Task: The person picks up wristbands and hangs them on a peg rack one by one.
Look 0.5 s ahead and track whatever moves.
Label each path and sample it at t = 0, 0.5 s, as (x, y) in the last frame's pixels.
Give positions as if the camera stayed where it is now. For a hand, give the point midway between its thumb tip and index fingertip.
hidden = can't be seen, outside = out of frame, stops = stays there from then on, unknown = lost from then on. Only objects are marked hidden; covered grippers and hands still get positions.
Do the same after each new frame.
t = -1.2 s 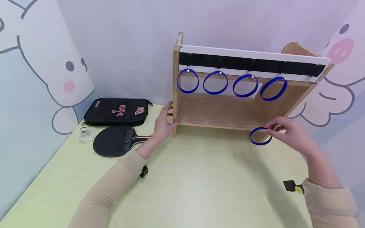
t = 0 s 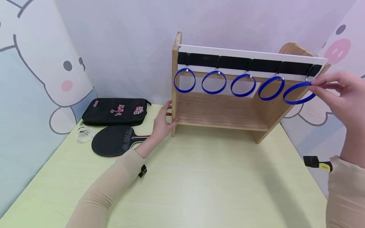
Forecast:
blue wristband: (299, 93) (305, 87)
right hand: (318, 81) (321, 72)

